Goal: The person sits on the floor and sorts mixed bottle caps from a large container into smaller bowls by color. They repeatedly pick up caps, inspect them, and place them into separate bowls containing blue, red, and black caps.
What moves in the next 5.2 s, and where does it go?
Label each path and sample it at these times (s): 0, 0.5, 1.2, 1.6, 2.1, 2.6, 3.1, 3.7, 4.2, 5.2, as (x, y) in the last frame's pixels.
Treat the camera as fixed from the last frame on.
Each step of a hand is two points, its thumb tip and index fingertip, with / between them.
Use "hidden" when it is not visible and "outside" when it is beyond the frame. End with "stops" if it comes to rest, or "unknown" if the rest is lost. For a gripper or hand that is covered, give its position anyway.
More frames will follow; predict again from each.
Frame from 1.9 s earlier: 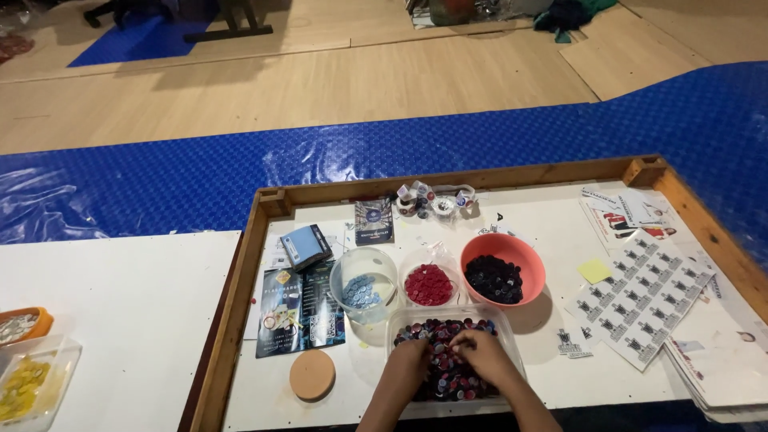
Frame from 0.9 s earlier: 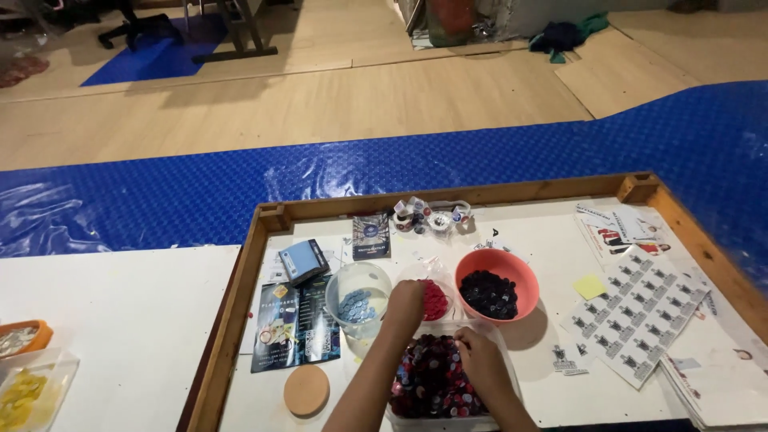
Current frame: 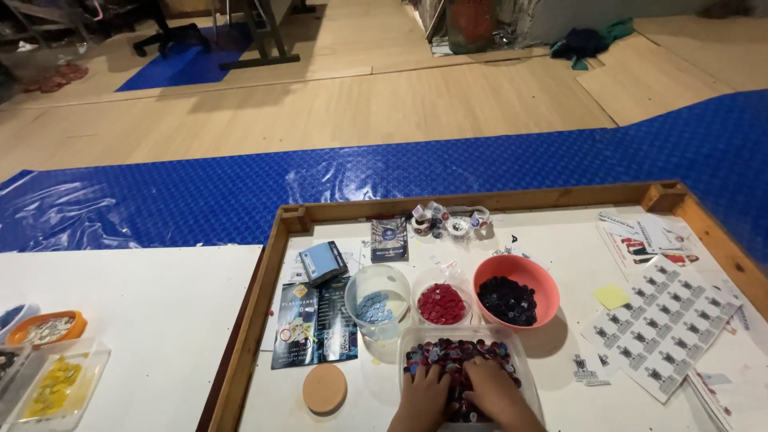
left hand: (451, 397)/(449, 374) (447, 373)/(445, 370) (442, 374)/(450, 366) (456, 411)/(450, 368) (438, 374)/(438, 371) (428, 388)/(438, 366) (444, 365)/(444, 358) (458, 401)/(460, 354) (451, 385)/(447, 368) (453, 394)/(442, 347)
right hand: (465, 397)/(467, 379) (472, 362)/(464, 360) (474, 368)/(467, 355) (473, 404)/(481, 373) (488, 391)/(483, 363) (470, 399)/(466, 361) (477, 375)/(473, 352) (491, 402)/(489, 370) (472, 365)/(463, 354) (467, 376)/(465, 375)

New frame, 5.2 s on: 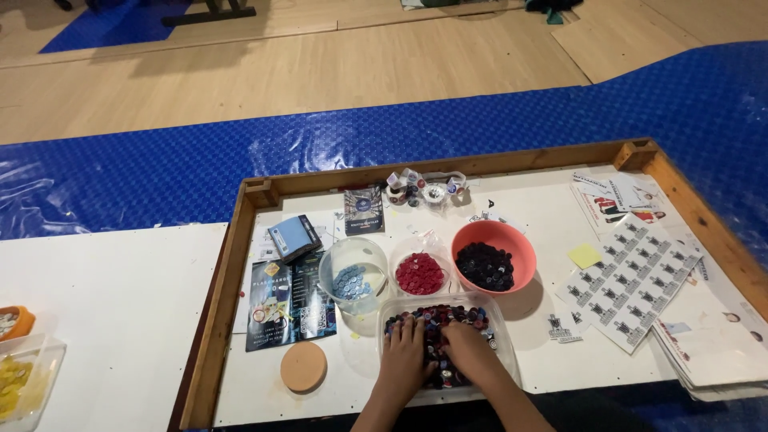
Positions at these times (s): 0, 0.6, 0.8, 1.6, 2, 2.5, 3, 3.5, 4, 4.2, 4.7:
small red cap: hidden (451, 315) (449, 337) (434, 257) hidden hidden hidden hidden hidden hidden hidden
left hand: (434, 365)/(421, 319) (439, 363)/(421, 316) (440, 363)/(422, 317) (439, 365)/(421, 318) (440, 365)/(422, 318) (440, 364)/(425, 322) (427, 343)/(430, 337) (422, 342)/(433, 327) (437, 357)/(435, 332) stops
right hand: (447, 346)/(445, 345) (450, 317)/(448, 320) (446, 334)/(447, 339) (436, 256)/(430, 256) (439, 256)/(428, 243) (468, 374)/(457, 362) (468, 337)/(469, 341) (456, 355)/(457, 349) (447, 335)/(445, 334) (452, 329)/(452, 329) (501, 271)/(499, 256)

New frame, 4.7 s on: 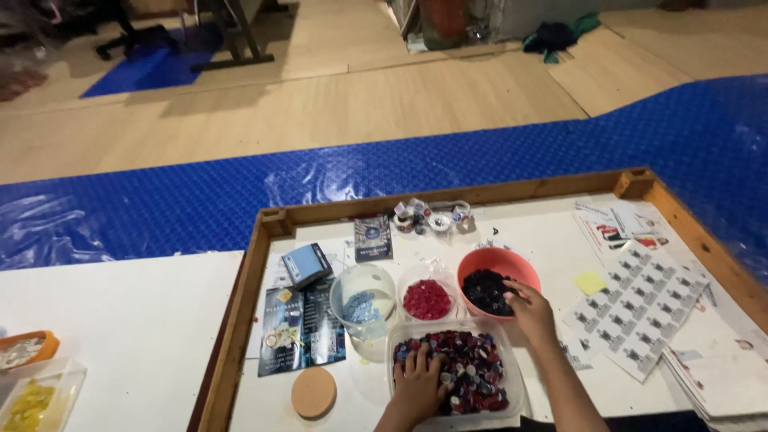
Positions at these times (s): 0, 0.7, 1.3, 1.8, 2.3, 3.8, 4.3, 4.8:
small black cap: (508, 289) (495, 314) hidden hidden hidden hidden hidden hidden
left hand: (448, 384)/(441, 357) (449, 387)/(450, 358) (432, 371)/(440, 368) (419, 385)/(431, 370) (427, 382)/(430, 368) (432, 377)/(434, 365) (441, 386)/(437, 378) (442, 381)/(436, 376)
right hand: (507, 295)/(505, 281) (499, 321)/(491, 310) (476, 365)/(475, 354) (468, 384)/(469, 387) (464, 378)/(468, 374) (471, 375)/(476, 381) (455, 360)/(453, 357) (498, 312)/(493, 297)

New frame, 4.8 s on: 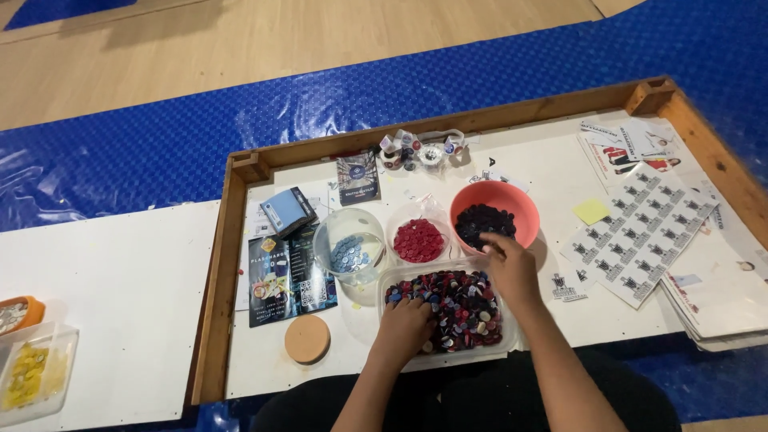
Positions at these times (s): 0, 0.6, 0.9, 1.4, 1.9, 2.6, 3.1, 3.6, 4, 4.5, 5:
left hand: (432, 324)/(426, 319) (435, 324)/(426, 289) (435, 324)/(426, 290) (450, 338)/(438, 302) (429, 315)/(430, 300) (433, 332)/(419, 314) (418, 323)/(417, 301) (425, 335)/(422, 308) (413, 334)/(416, 303) (410, 300)/(419, 287) (408, 319)/(413, 302)
right hand: (489, 253)/(484, 237) (455, 288)/(452, 288) (460, 282)/(456, 280) (476, 259)/(472, 247) (449, 314)/(444, 311) (474, 291)/(466, 294) (463, 294)/(462, 291) (464, 298)/(461, 294) (436, 317)/(439, 303) (433, 326)/(428, 305) (431, 323)/(430, 309)

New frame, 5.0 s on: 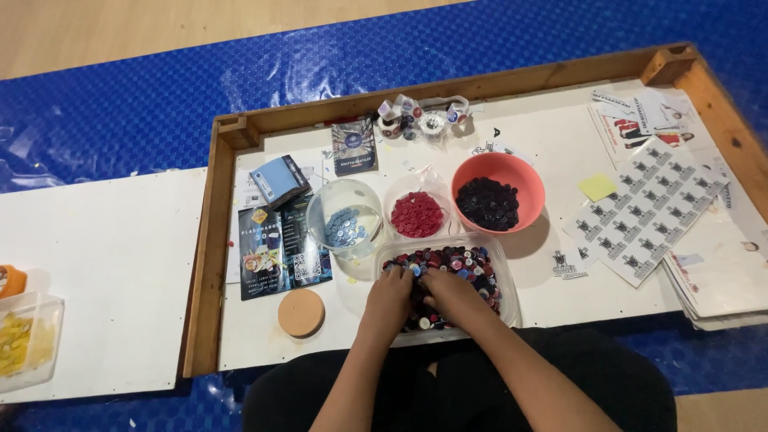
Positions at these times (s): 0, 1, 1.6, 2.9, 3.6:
right hand: (427, 301)/(426, 286) (422, 293)/(417, 282) (516, 209)/(510, 199) (433, 290)/(432, 281) (433, 286)/(426, 285)

